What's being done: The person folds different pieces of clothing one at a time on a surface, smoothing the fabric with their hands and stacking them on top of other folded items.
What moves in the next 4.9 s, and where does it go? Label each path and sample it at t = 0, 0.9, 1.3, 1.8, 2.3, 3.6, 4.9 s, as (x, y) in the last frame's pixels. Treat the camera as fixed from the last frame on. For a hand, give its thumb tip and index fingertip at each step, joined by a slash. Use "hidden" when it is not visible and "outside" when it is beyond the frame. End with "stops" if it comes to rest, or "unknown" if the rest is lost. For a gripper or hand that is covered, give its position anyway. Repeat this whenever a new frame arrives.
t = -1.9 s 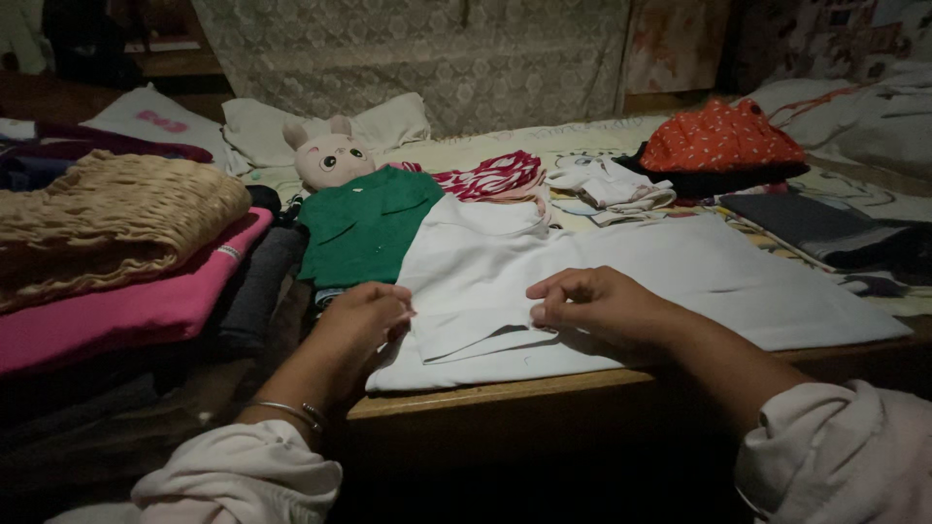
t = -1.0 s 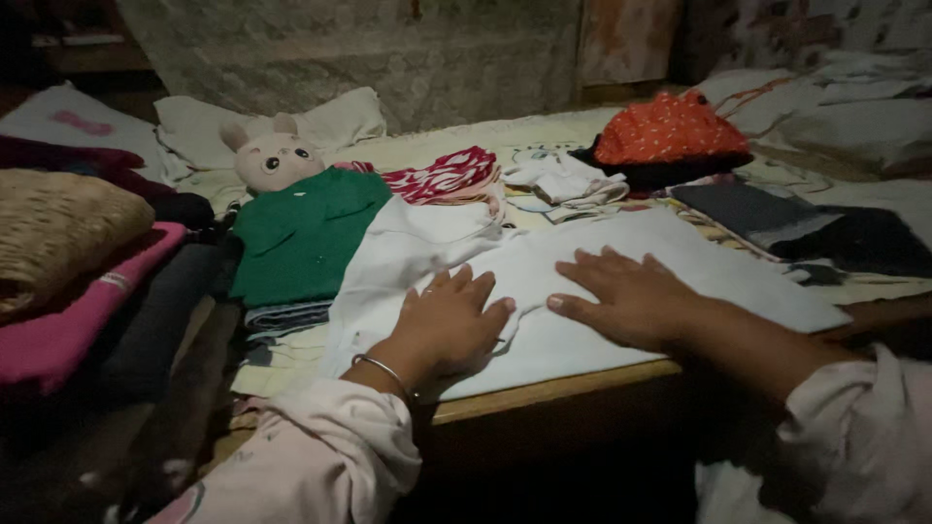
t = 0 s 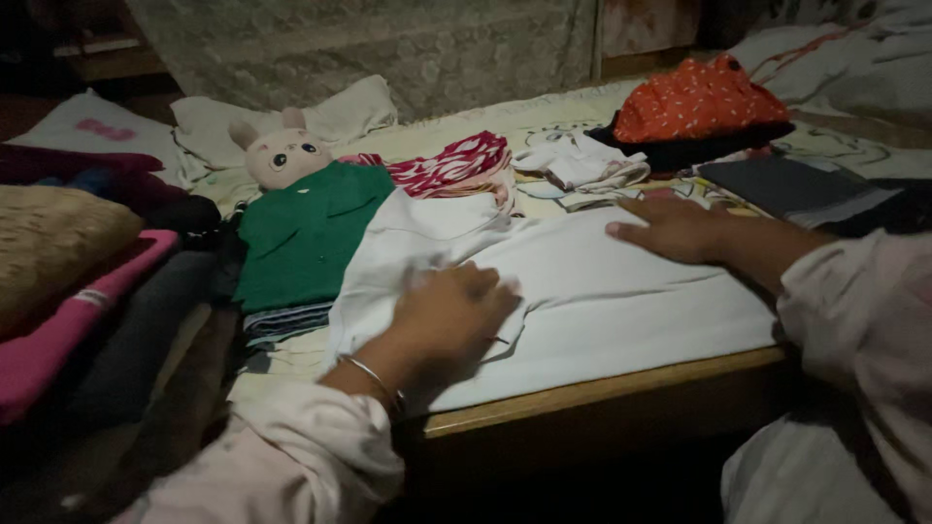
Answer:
white T-shirt: (568, 298) (574, 288) (574, 308) (558, 314) (566, 309) (599, 305) (604, 297)
left hand: (506, 302)/(493, 296) (375, 217)/(369, 218) (357, 305)/(353, 296) (354, 302)/(326, 292) (360, 278)/(342, 249) (575, 325)/(549, 270) (579, 324)/(552, 271)
right hand: (621, 231)/(631, 204) (689, 190)/(693, 175) (807, 252)/(790, 240) (732, 251)/(719, 252) (678, 273)/(661, 246) (680, 261)/(672, 224) (749, 222)/(783, 219)

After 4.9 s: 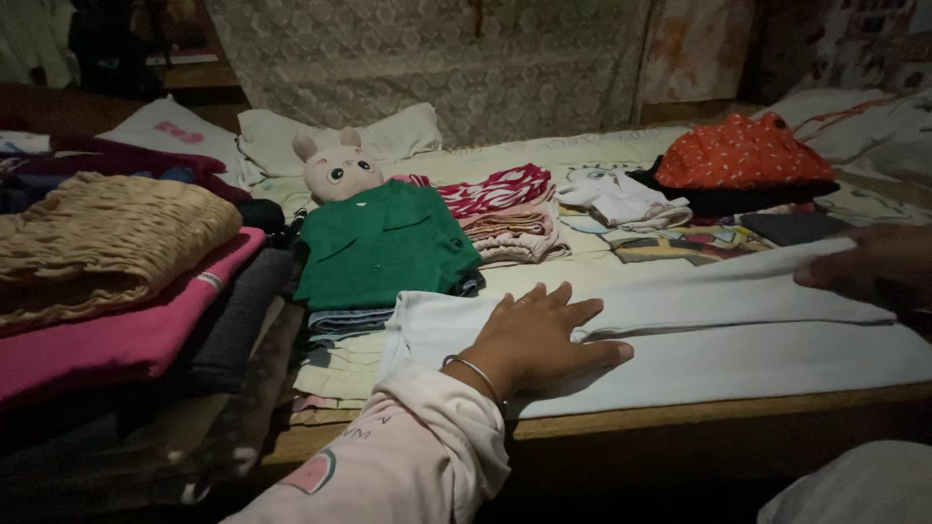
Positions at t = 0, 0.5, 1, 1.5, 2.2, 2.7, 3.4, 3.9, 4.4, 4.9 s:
white T-shirt: (641, 335) (651, 334) (640, 334) (643, 337) (645, 336) (643, 336) (646, 336) (765, 292) (669, 322) (560, 361)
left hand: (626, 357)/(598, 304) (622, 357)/(595, 303) (626, 355)/(597, 303) (626, 357)/(597, 306) (627, 358)/(597, 306) (626, 357)/(597, 307) (621, 358)/(592, 303) (764, 360)/(709, 282) (511, 205)/(567, 244) (471, 319)/(465, 325)
right hand: (787, 277)/(821, 277) (798, 279)/(824, 291) (811, 280)/(839, 311) (813, 278)/(837, 316) (817, 282)/(839, 314) (813, 280)/(837, 311) (793, 293)/(825, 295) (851, 149)/(845, 176) (625, 158)/(612, 155) (569, 273)/(552, 252)

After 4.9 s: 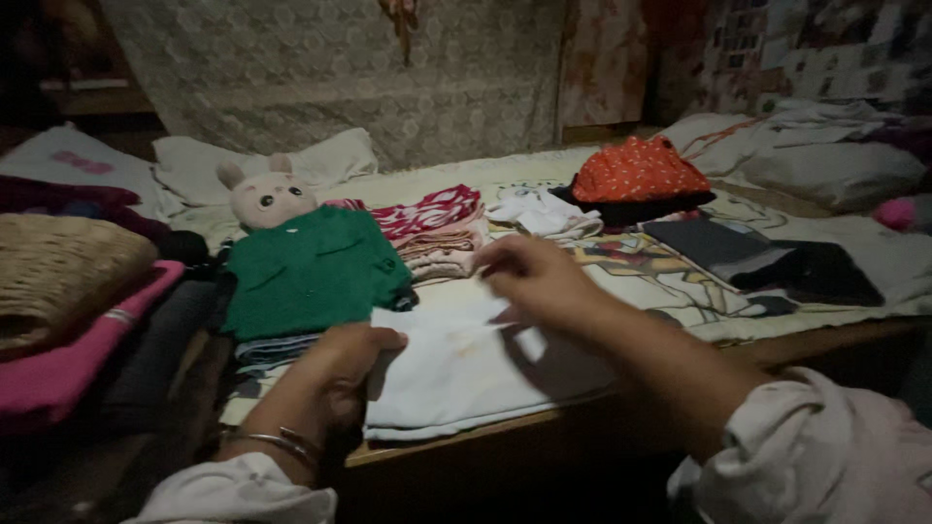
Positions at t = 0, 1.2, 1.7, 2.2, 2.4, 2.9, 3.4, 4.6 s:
white T-shirt: (488, 367) (512, 371) (519, 368) stops
left hand: (404, 336)/(399, 342) (503, 327)/(505, 328) (502, 324)/(501, 330) (500, 326)/(504, 333) (501, 325)/(501, 334) (490, 321)/(502, 326) (501, 325)/(498, 332) (502, 327)/(503, 336)
right hand: (487, 285)/(472, 266) (518, 328)/(516, 306) (519, 328)/(516, 311) stops

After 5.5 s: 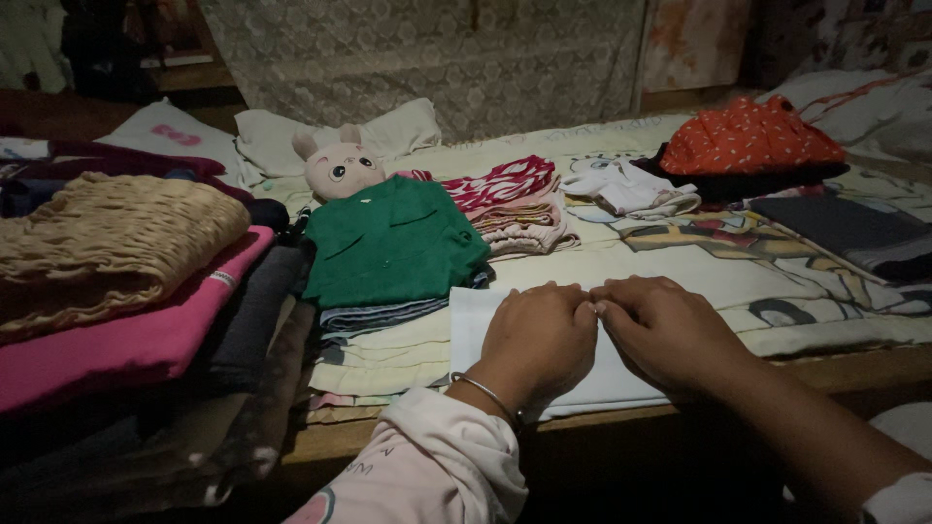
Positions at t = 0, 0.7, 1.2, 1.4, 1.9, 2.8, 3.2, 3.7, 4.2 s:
white T-shirt: (601, 352) (602, 353) (599, 351) (594, 351) (588, 353) (588, 346) (603, 342) (611, 224) (581, 322)
left hand: (583, 308)/(583, 314) (583, 308)/(583, 318) (584, 318)/(570, 291) (571, 325)/(550, 299) (525, 327)/(520, 302) (526, 328)/(515, 300) (601, 348)/(551, 345) (478, 289)/(476, 263) (468, 284)/(445, 275)
right hand: (599, 306)/(599, 296) (598, 307)/(600, 300) (600, 307)/(599, 301) (603, 310)/(595, 300) (538, 334)/(525, 307) (691, 327)/(665, 291) (716, 337)/(660, 301) (702, 114)/(677, 126) (663, 284)/(664, 268)

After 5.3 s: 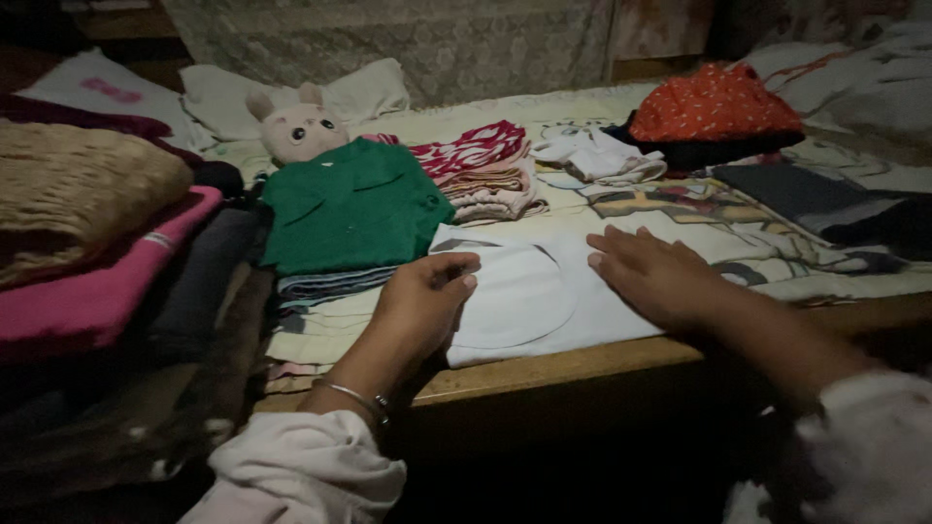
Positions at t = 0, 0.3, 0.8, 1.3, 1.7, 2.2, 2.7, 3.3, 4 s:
white T-shirt: hidden hidden hidden hidden (436, 64) (511, 51) (389, 49) (422, 119) (407, 43)
left hand: (478, 282)/(481, 265) (479, 280)/(483, 265) (475, 276)/(442, 237) (476, 280)/(460, 235) (484, 189)/(470, 150) (435, 218)/(406, 189) stops
right hand: (599, 264)/(597, 241) (599, 255)/(601, 239) (607, 249)/(650, 233) (627, 253)/(643, 247) (644, 140)/(656, 155) (571, 91)/(585, 103) (518, 125)/(531, 137) (517, 113)/(527, 128) (528, 55)/(537, 78)

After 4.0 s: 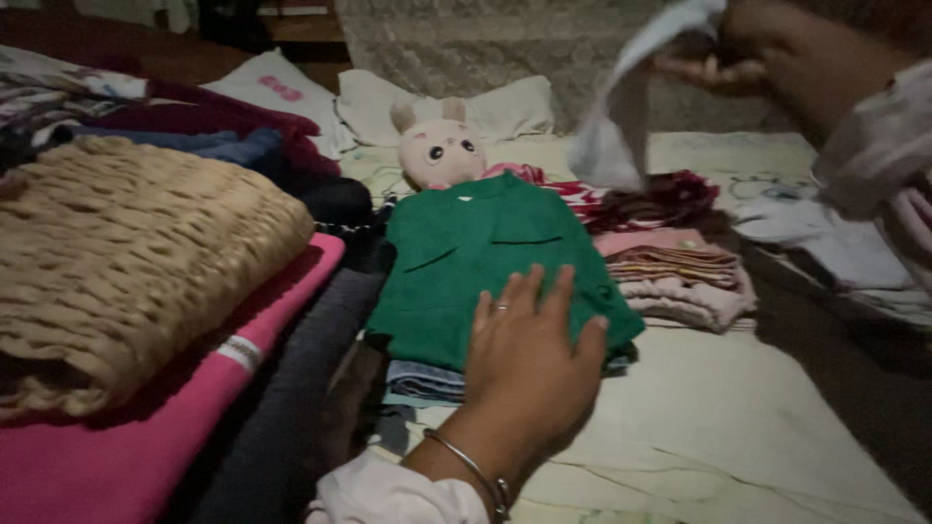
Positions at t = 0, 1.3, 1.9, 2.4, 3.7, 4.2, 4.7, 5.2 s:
white T-shirt: (629, 95) (633, 202) stops
green buttoned shirt: (492, 269) (492, 269) (492, 269) (492, 269) (492, 269) (459, 276) outside outside
left hand: (596, 324)/(562, 268) (528, 378)/(464, 295) (515, 433)/(479, 342) (544, 455)/(512, 352) (614, 360)/(530, 270) (507, 228)/(498, 236) outside (883, 381)/(812, 393)
right hand: (745, 104)/(749, 134) (655, 308)/(659, 285) (651, 390)/(665, 350) (705, 419)/(723, 372) (751, 446)/(746, 402) (794, 434)/(760, 419) outside outside

